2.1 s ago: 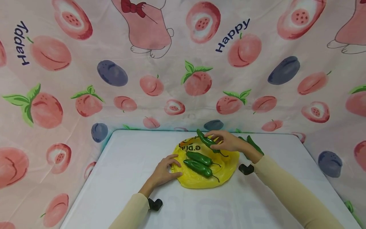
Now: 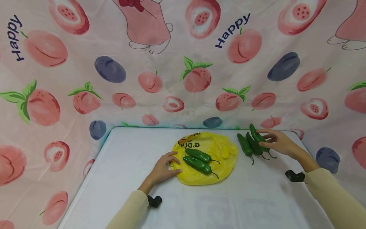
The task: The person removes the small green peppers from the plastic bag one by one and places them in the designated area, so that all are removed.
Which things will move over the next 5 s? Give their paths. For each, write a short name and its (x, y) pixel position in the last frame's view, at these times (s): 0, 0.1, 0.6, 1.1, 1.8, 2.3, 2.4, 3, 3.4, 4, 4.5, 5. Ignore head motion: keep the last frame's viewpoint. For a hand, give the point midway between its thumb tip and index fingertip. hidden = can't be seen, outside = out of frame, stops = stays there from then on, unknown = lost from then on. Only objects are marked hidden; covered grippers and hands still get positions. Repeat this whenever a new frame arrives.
small green pepper: (259, 139) (260, 139) (264, 140) (264, 142) (262, 145) stops
right hand: (258, 138) (259, 138) (263, 139) (263, 141) (261, 143) (260, 143) (260, 143) (261, 143) (263, 144) (258, 129) (253, 122) (245, 121)

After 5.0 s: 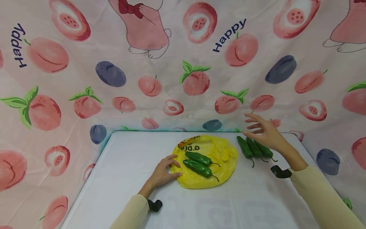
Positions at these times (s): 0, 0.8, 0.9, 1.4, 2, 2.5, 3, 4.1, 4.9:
small green pepper: (198, 158) (198, 158) (198, 158) (198, 158) (198, 158) (197, 157) (197, 157) (199, 154) (208, 152)
right hand: (244, 124) (222, 130) (219, 132) (204, 142) (198, 153) (198, 157) (198, 158) (199, 156) (207, 154)

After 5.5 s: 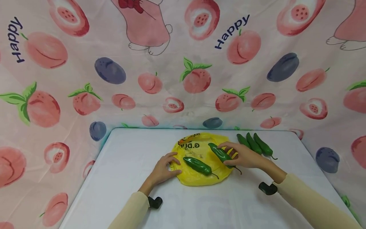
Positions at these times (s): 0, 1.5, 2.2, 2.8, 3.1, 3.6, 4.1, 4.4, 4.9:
small green pepper: (221, 155) (252, 170) (256, 174) stops
right hand: (221, 156) (250, 168) (254, 172) (253, 172) (253, 172) (253, 172) (256, 168) (256, 162) (252, 153)

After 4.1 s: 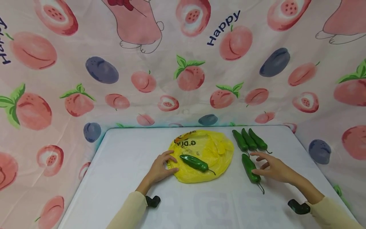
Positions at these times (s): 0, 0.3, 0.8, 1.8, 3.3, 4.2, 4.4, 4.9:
right hand: (251, 162) (252, 156) (247, 148) (226, 142) (195, 152) (192, 159) (192, 160) (192, 162)

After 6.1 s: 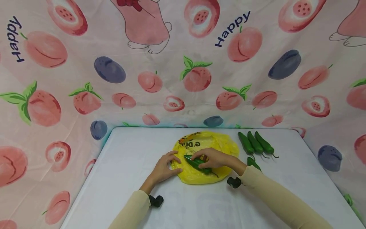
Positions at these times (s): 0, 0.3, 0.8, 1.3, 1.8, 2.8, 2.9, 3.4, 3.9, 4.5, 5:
small green pepper: (197, 163) (198, 161) (199, 156) (200, 153) (211, 152) (240, 152) (243, 152) (257, 156) (263, 158) (266, 164) (266, 167)
right hand: (196, 164) (196, 162) (196, 156) (197, 153) (208, 152) (238, 151) (240, 152) (254, 153) (260, 154) (265, 159) (264, 162)

